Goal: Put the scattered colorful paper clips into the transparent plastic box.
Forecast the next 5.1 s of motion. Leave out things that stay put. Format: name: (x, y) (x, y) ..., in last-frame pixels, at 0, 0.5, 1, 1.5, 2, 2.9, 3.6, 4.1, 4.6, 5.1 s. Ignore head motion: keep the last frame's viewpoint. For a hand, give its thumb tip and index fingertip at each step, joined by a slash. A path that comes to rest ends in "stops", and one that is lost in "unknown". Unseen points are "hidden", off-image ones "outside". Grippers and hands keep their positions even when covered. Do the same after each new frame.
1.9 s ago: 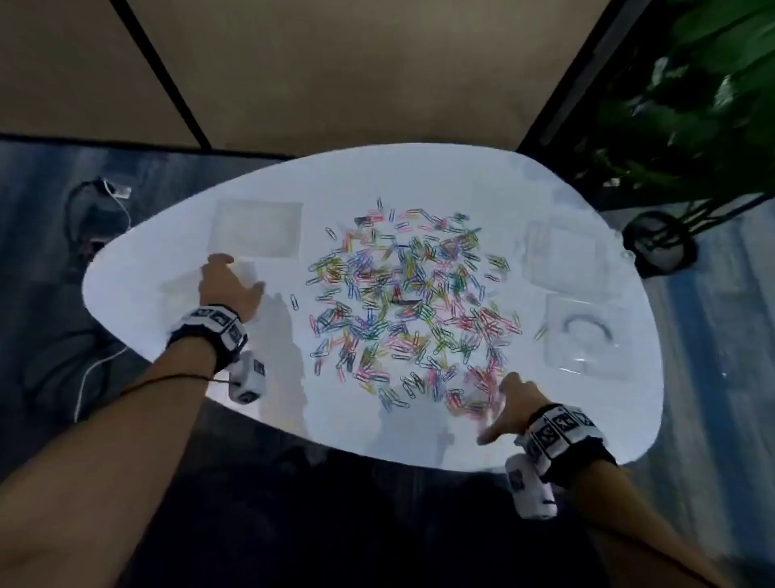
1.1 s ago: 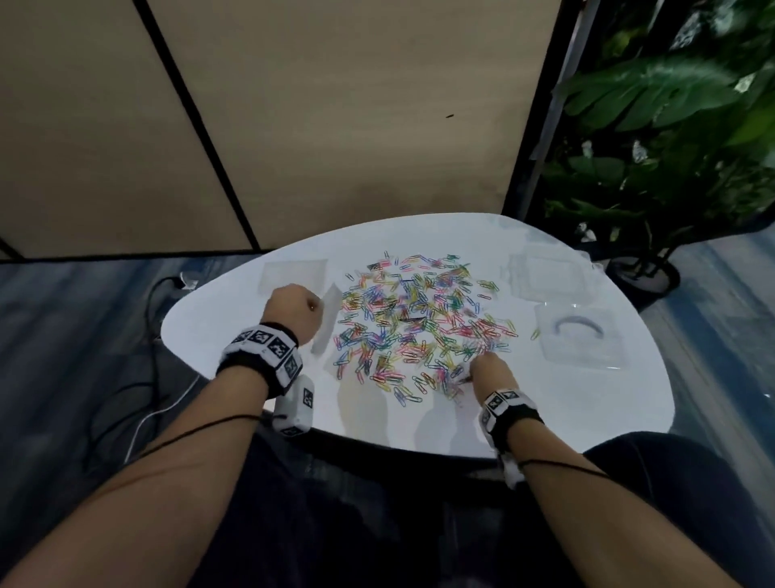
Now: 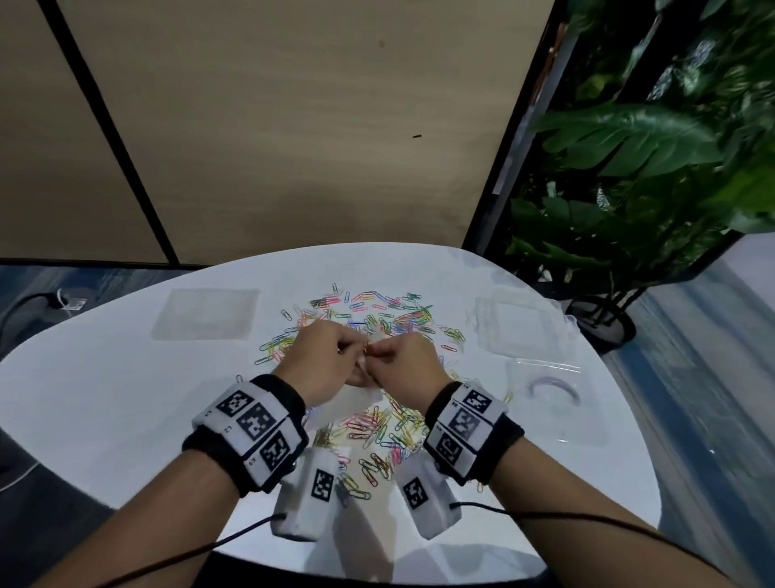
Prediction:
small clear plastic bag: (354, 394) (364, 368) (334, 359) (334, 367) (348, 379) (344, 376) (331, 380) (337, 379) (334, 407) (342, 386)
left hand: (353, 346)/(368, 350) (340, 337)/(355, 347) (314, 331)/(322, 349) (318, 337)/(326, 350) (332, 342)/(334, 362) (322, 342)/(335, 356) (315, 345)/(326, 361) (321, 343)/(326, 360) (342, 349)/(349, 367) (332, 339)/(347, 352)
right hand: (370, 357)/(361, 370) (403, 334)/(391, 330) (463, 389)/(465, 381) (450, 382)/(451, 390) (365, 337)/(359, 336) (436, 404)/(430, 382) (435, 418)/(428, 417) (415, 347)/(413, 343) (358, 375)/(352, 368) (378, 349)/(365, 344)

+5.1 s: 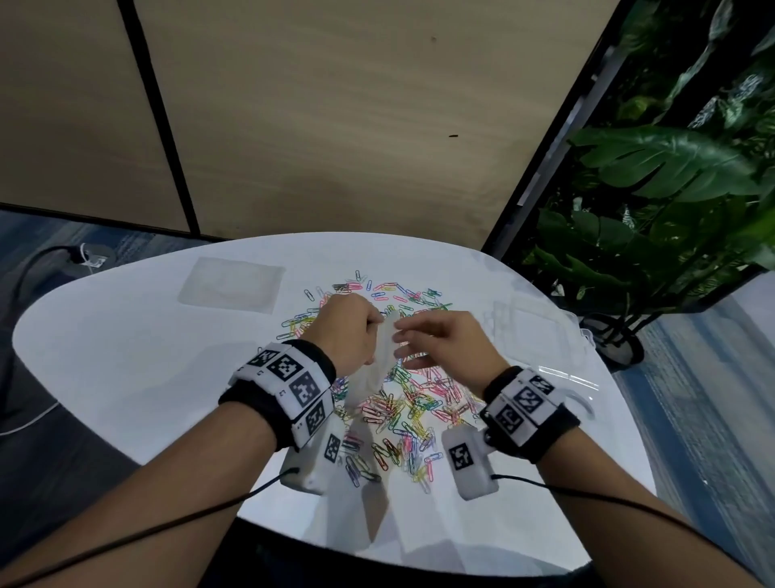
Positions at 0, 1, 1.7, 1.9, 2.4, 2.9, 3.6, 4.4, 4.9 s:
small clear plastic bag: (373, 367) (367, 355) (371, 387) (366, 386) (387, 362) (358, 360) (364, 361) (367, 384) (372, 361)
left hand: (366, 321)/(378, 335) (356, 320)/(351, 330) (367, 332)/(374, 349) (365, 333)/(375, 347) (362, 324)/(373, 337) (342, 324)/(352, 342) (350, 324)/(360, 343) (364, 329)/(371, 345) (357, 320)/(371, 318)
right hand: (410, 336)/(398, 329) (440, 375)/(445, 375) (394, 351)/(377, 356) (391, 359)/(374, 364) (441, 351)/(436, 336) (441, 407)/(420, 388) (418, 332)/(411, 334) (386, 358)/(375, 347) (428, 350)/(418, 340)

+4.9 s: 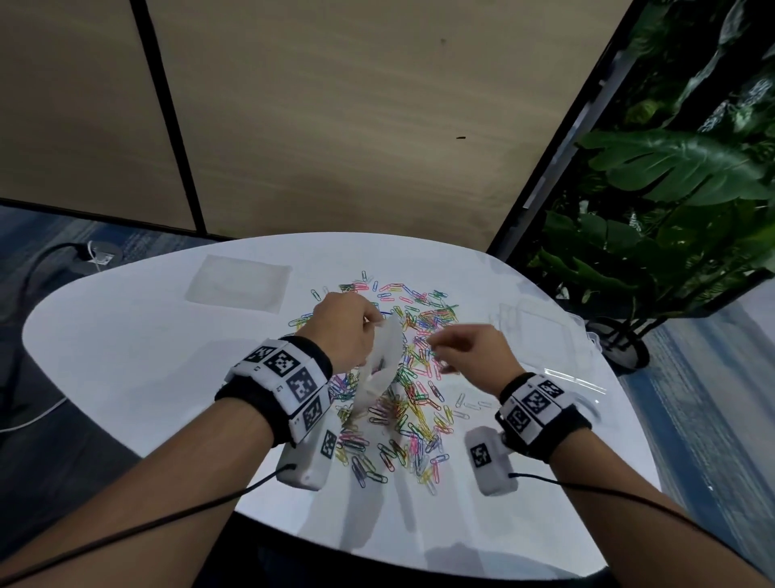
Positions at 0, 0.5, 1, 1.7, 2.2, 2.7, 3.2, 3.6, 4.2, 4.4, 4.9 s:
small clear plastic bag: (380, 361) (357, 363) (339, 360) (366, 386) (370, 386) (353, 365) (346, 361) (344, 364) (360, 383) (364, 384) (356, 377)
left hand: (366, 320)/(379, 318) (340, 310)/(357, 316) (339, 327)/(338, 325) (360, 329)/(370, 340) (363, 327)/(377, 330) (341, 321)/(354, 330) (334, 320)/(347, 326) (334, 321)/(346, 328) (359, 327)/(372, 335) (360, 327)/(375, 335) (354, 319)/(367, 324)
right hand: (435, 351)/(426, 341) (416, 453)/(422, 395) (431, 406)/(423, 406) (379, 348)/(375, 331) (382, 346)/(381, 371) (461, 525)/(474, 471) (418, 420)/(408, 392) (416, 399)/(414, 397) (377, 346)/(378, 330) (378, 347)/(375, 341) (384, 333)/(368, 332)

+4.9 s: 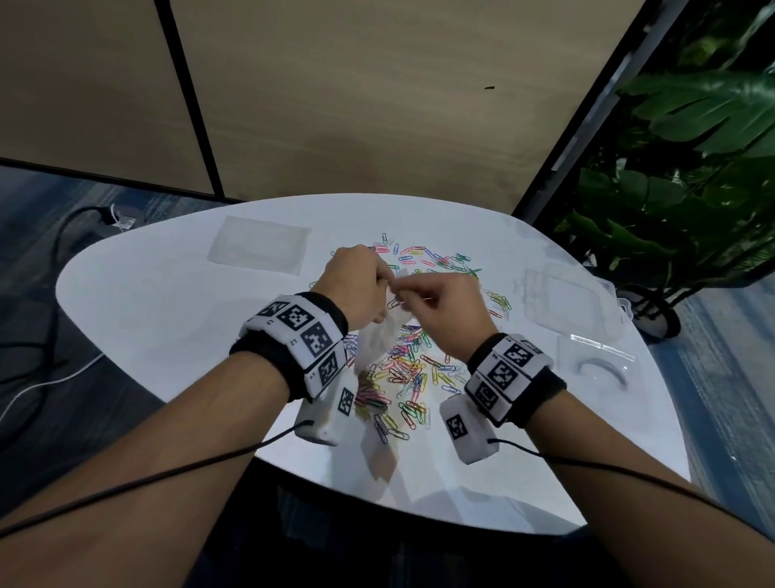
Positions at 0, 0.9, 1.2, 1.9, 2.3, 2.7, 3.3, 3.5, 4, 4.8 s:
small clear plastic bag: (379, 336) (370, 316) (373, 320) (386, 327) (362, 320) (358, 317) (360, 317) (359, 332) (367, 337) (338, 307)
left hand: (377, 277)/(390, 284) (358, 275)/(371, 285) (364, 277)/(375, 279) (373, 282)/(390, 291) (352, 274)/(364, 274) (341, 275)/(354, 274) (345, 273)/(360, 273) (356, 276)/(369, 282) (360, 278)/(374, 283) (319, 270)/(334, 272)
right hand: (409, 292)/(392, 291) (436, 372)/(427, 379) (434, 349)/(436, 356) (441, 302)/(431, 295) (442, 421)/(452, 373) (394, 388)/(389, 358) (417, 294)/(413, 295) (388, 289)/(381, 283) (395, 302)/(376, 287) (380, 395)/(362, 384)

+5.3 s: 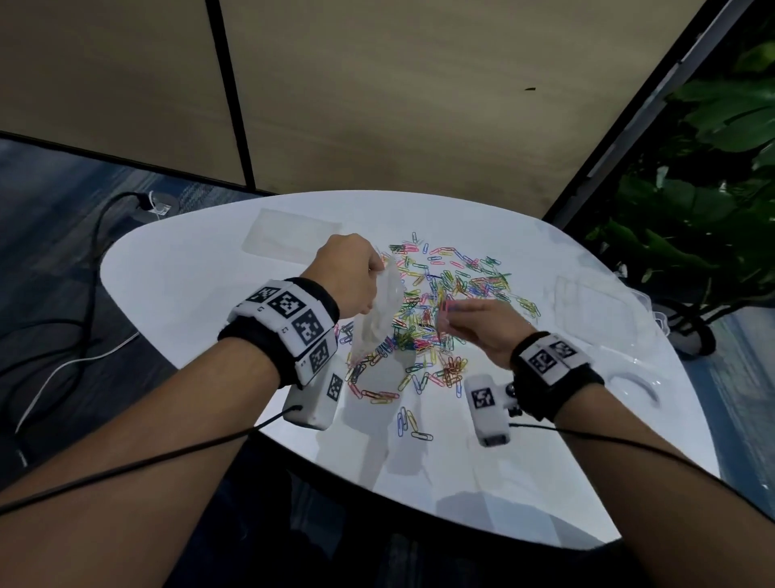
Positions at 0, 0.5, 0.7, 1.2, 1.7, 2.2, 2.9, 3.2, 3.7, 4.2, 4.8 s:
small clear plastic bag: (380, 310) (389, 336) (391, 342) (380, 307) (366, 309) (372, 308) (385, 338) (385, 337) (380, 309) (341, 311) (355, 323)
left hand: (365, 268)/(377, 265) (389, 277)/(402, 287) (388, 284)/(399, 296) (364, 265)/(376, 265) (352, 268)/(364, 264) (363, 271)/(375, 266) (382, 277)/(395, 287) (382, 279)/(396, 291) (370, 256)/(383, 264) (334, 260)/(346, 263) (357, 268)/(362, 273)
right hand: (446, 318)/(442, 310) (406, 309)/(401, 296) (417, 311)/(396, 313) (440, 364)/(459, 322) (430, 350)/(421, 354) (441, 286)/(437, 285) (406, 305)/(391, 307) (413, 314)/(394, 327) (428, 334)/(429, 320) (417, 355)/(408, 357) (411, 272)/(405, 270)

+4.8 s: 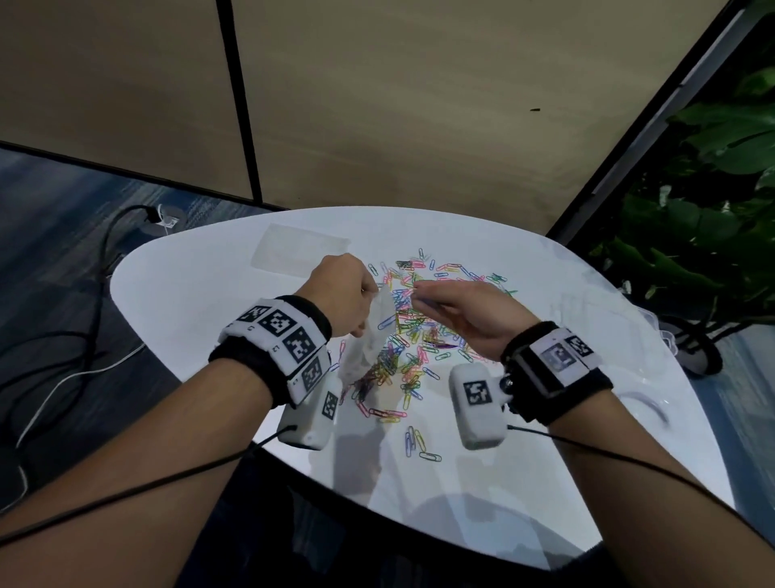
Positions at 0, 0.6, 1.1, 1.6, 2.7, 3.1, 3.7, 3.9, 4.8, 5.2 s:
small clear plastic bag: (366, 341) (387, 337) (388, 350) (328, 330) (305, 323) (285, 343) (281, 317) (281, 317) (304, 321) (288, 343)
left hand: (369, 287)/(373, 291) (381, 287)/(393, 289) (377, 293)/(390, 300) (309, 282)/(324, 281) (295, 290)/(303, 300) (281, 290)/(298, 298) (245, 285)/(269, 280) (249, 283)/(273, 278) (287, 291)/(302, 287) (285, 295)/(304, 303)
right hand: (423, 291)/(416, 288) (412, 324)/(414, 304) (399, 307)/(395, 301) (394, 462)/(418, 405) (380, 292)/(375, 286) (315, 311)/(306, 309) (306, 361)/(311, 352) (332, 408)/(320, 370) (347, 302)/(342, 293) (309, 315)/(298, 326)

